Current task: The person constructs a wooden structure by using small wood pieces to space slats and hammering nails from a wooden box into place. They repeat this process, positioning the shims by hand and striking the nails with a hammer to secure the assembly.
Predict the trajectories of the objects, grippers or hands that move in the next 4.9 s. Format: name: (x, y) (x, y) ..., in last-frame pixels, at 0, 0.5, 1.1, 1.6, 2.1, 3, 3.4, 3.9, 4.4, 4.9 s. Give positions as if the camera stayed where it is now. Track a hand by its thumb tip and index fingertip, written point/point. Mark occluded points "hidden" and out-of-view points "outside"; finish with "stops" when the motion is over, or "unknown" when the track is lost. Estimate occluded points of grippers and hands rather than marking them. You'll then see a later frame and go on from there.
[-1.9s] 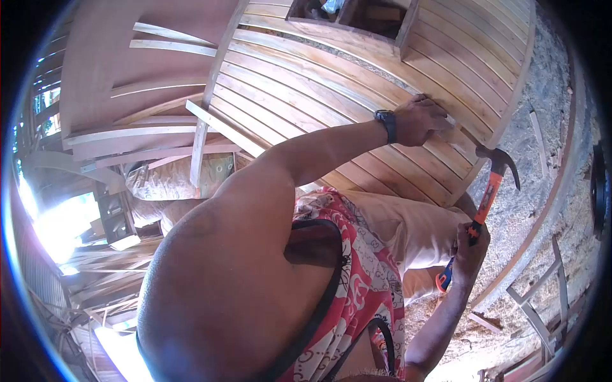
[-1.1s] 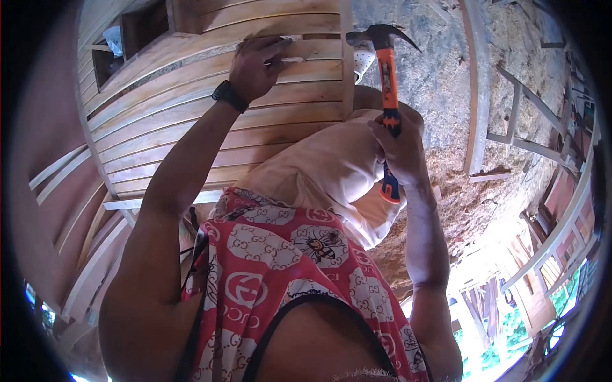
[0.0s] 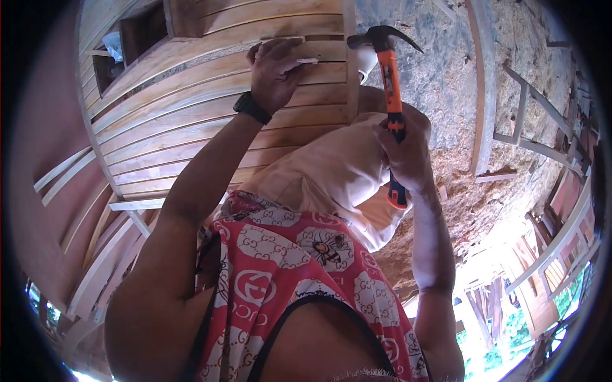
claw hammer with orange and dark blue handle: (394, 103) (390, 101) (389, 85) (383, 75) (399, 97) (382, 77) (398, 79) (387, 75) (334, 109) (242, 120)
small thin wooden shim: (303, 61) (306, 63) (303, 68) (301, 66) (300, 65) (300, 63) (300, 62) (302, 61) (147, 76) (93, 154)
left hand: (310, 68)/(311, 62) (305, 66)/(309, 62) (303, 70)/(305, 63) (301, 66)/(300, 65) (296, 67)/(302, 61) (302, 68)/(307, 62) (300, 65)/(307, 59) (304, 67)/(307, 60) (154, 92)/(152, 88) (93, 140)/(94, 138)
right hand: (376, 129)/(381, 132) (391, 122)/(394, 102) (393, 108)/(408, 111) (386, 90)/(388, 83) (388, 97)/(401, 100) (394, 95)/(397, 93) (388, 89)/(397, 94) (394, 85)/(404, 91) (351, 125)/(364, 119) (254, 123)/(254, 106)

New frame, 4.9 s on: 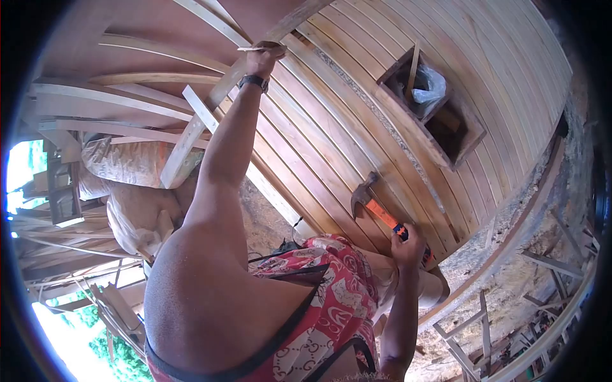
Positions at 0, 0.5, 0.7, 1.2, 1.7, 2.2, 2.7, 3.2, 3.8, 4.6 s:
small thin wooden shim: (258, 49) (243, 61) (256, 50) (260, 49) (261, 46) (251, 38) (308, 130) stops
left hand: (281, 46)/(280, 45) (264, 60)/(262, 59) (271, 53)/(268, 51) (276, 54)/(269, 51) (274, 52)/(266, 50) (260, 43)/(260, 45) (310, 138)/(292, 130) (342, 91)/(340, 85) (313, 77)/(303, 56) (314, 77)/(303, 55)
right hand: (394, 233)/(404, 226) (426, 150)/(434, 149) (427, 145)/(437, 151) (428, 138)/(440, 150) (428, 136)/(440, 149) (430, 138)/(441, 149) (442, 125)/(443, 120) (416, 86)/(414, 90) (414, 83)/(417, 90) (421, 79)/(423, 82)

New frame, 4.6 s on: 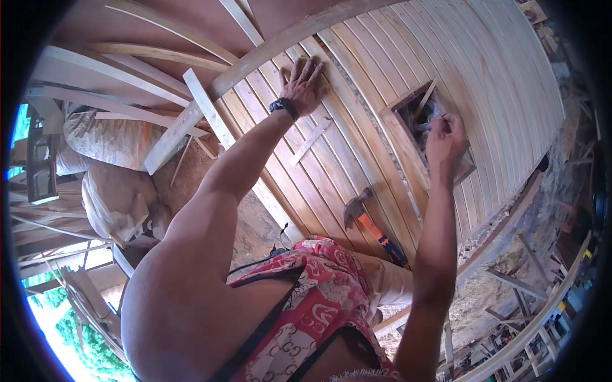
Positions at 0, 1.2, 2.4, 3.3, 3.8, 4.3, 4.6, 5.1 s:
claw hammer with orange and dark blue handle: (375, 231) (380, 232) (365, 147) (338, 60) (335, 56) (346, 62) (361, 152) (365, 187)
small thin wooden shim: (310, 141) (310, 141) (310, 141) (310, 141) (310, 141) (310, 141) (310, 141) (312, 129)
left hand: (328, 87)/(321, 62) (307, 35)/(304, 31) (305, 35)/(304, 31) (311, 38)/(311, 33) (311, 39)/(310, 34) (311, 41)/(309, 35) (307, 42)/(306, 36) (311, 135)/(303, 127)
right hand: (435, 118)/(436, 120) (388, 245)/(393, 234) (346, 188)/(355, 187) (322, 76)/(338, 89) (323, 71)/(340, 84) (335, 78)/(352, 94) (348, 175)/(360, 184) (354, 214)/(364, 212)

